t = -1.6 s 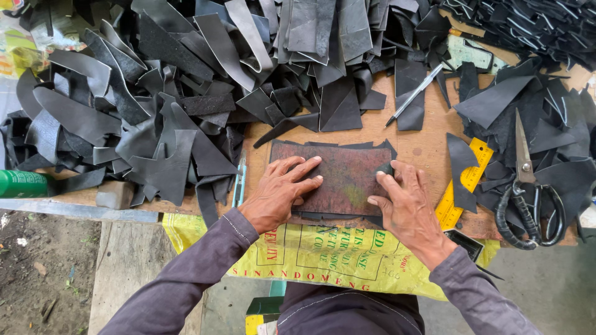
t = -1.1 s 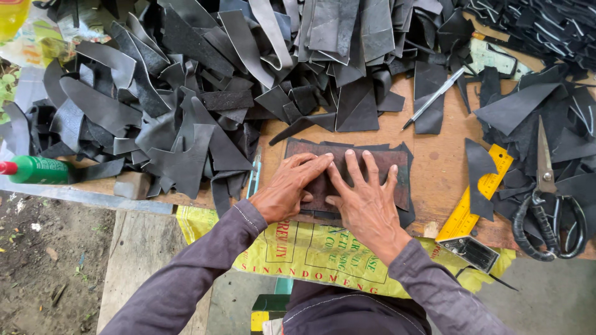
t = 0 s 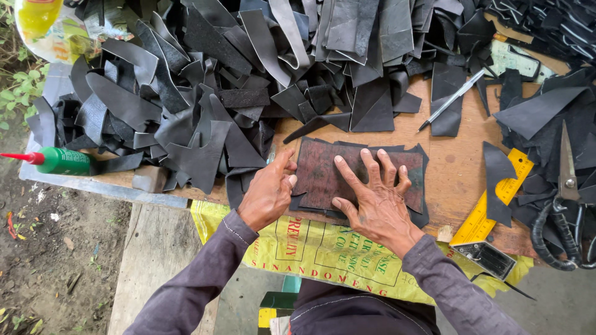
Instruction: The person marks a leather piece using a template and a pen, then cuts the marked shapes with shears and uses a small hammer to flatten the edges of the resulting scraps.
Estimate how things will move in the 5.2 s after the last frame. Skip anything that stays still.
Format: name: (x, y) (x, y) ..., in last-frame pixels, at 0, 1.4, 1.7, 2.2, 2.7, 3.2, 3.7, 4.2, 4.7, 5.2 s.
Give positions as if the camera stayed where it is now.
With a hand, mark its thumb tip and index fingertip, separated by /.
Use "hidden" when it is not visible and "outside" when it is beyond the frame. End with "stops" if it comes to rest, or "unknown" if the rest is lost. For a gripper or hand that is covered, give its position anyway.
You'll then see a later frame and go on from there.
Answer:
left hand: (292, 178)/(292, 150) (324, 197)/(318, 160) (325, 197)/(318, 167) (326, 198)/(319, 167) (337, 210)/(354, 173) (334, 195)/(373, 181) (337, 194)/(373, 180) (337, 194)/(374, 179) (337, 204)/(370, 175) (336, 206)/(369, 175)
right hand: (335, 202)/(338, 162) (339, 190)/(336, 155) (336, 183)/(321, 134) (337, 185)/(317, 137) (353, 185)/(329, 131) (435, 205)/(435, 155) (430, 204)/(421, 163) (398, 199)/(405, 171) (421, 215)/(408, 183) (423, 212)/(410, 183)

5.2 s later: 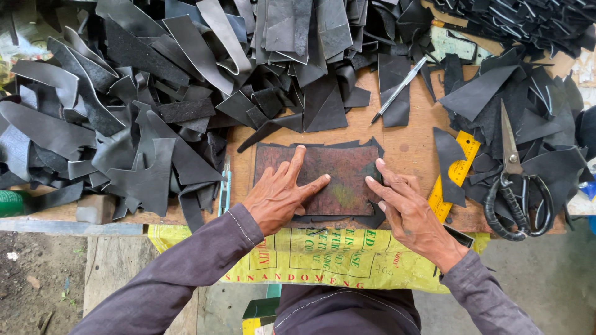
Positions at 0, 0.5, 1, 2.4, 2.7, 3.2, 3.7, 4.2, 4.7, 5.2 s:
white and silver pen: (399, 89) (399, 89) (399, 89) (399, 89) (399, 89) (417, 76) (413, 52) (294, 129) (260, 170) (263, 175)
left hand: (301, 209)/(329, 175) (300, 211)/(329, 176) (300, 212)/(322, 171) (281, 207)/(286, 176) (287, 204)/(292, 177) (395, 108)/(384, 99) (370, 100)/(377, 85) (281, 147)/(285, 139) (257, 183)/(252, 164) (259, 185)/(256, 162)
right hand: (385, 206)/(369, 179) (386, 206)/(369, 179) (319, 205)/(342, 161) (302, 209)/(315, 157) (305, 209)/(314, 158) (316, 210)/(324, 171) (309, 203)/(323, 163) (309, 207)/(318, 156) (346, 202)/(340, 169) (382, 203)/(357, 177)

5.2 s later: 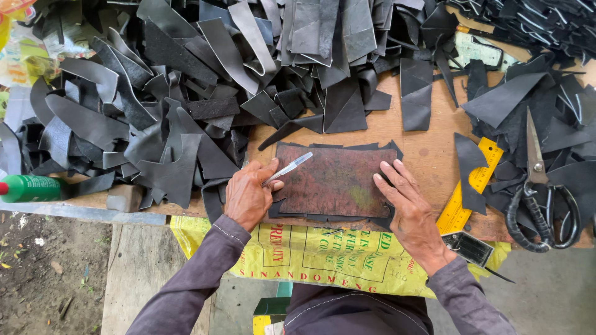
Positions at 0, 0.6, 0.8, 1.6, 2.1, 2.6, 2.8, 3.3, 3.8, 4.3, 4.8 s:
white and silver pen: (284, 171) (286, 173) (286, 173) (292, 170) (289, 111) (410, 169) (417, 174) (413, 182) (413, 180) (414, 192) (409, 189)
left hand: (279, 181)/(277, 159) (279, 182)/(279, 163) (278, 182)/(280, 163) (282, 184)/(280, 159) (293, 140)/(288, 127) (409, 188)/(413, 183) (412, 199)/(409, 193) (401, 203)/(408, 199) (389, 201)/(404, 191) (393, 204)/(404, 196) (394, 203)/(410, 197)
right hand: (401, 204)/(376, 177) (399, 203)/(378, 178) (368, 196)/(371, 177) (324, 204)/(321, 156) (323, 202)/(326, 157) (320, 198)/(324, 164) (321, 199)/(327, 163) (321, 205)/(326, 175) (322, 209)/(325, 182) (324, 206)/(327, 174) (324, 211)/(326, 181)

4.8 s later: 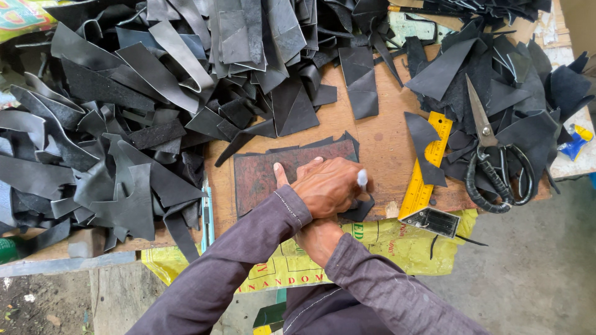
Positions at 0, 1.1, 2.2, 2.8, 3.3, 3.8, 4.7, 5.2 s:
white and silver pen: (361, 182) (375, 161) (370, 119) (378, 156) (365, 112) (355, 121) (336, 124) (315, 133)
left hand: (351, 198)/(364, 189) (365, 177)/(360, 176) (364, 133)/(361, 123) (371, 183)/(368, 179) (355, 137)/(360, 132) (345, 139)/(353, 128) (333, 146)/(341, 129) (327, 143)/(327, 135)
right hand: (289, 216)/(285, 186) (282, 215)/(282, 179) (286, 211)/(277, 173) (283, 210)/(279, 172) (282, 212)/(277, 173) (292, 214)/(288, 185) (295, 214)/(284, 174) (293, 217)/(299, 185)

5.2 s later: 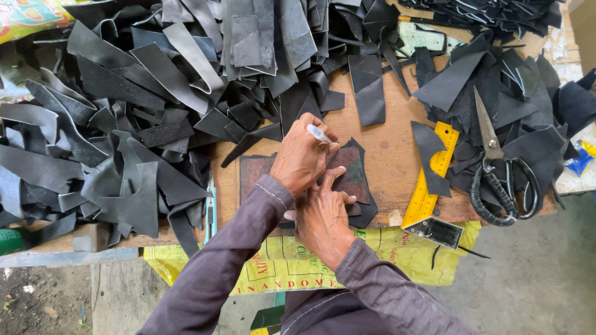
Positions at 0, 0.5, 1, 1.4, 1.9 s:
white and silver pen: (322, 138) (323, 133) (328, 135) (320, 134) (287, 145)
left hand: (334, 148)/(334, 140) (327, 142)/(334, 136) (332, 142)/(338, 136) (327, 143)/(330, 138) (306, 151)/(302, 147)
right hand: (297, 220)/(305, 189) (301, 223)/(307, 196) (302, 225)/(305, 191) (303, 226)/(304, 194) (290, 220)/(291, 175)

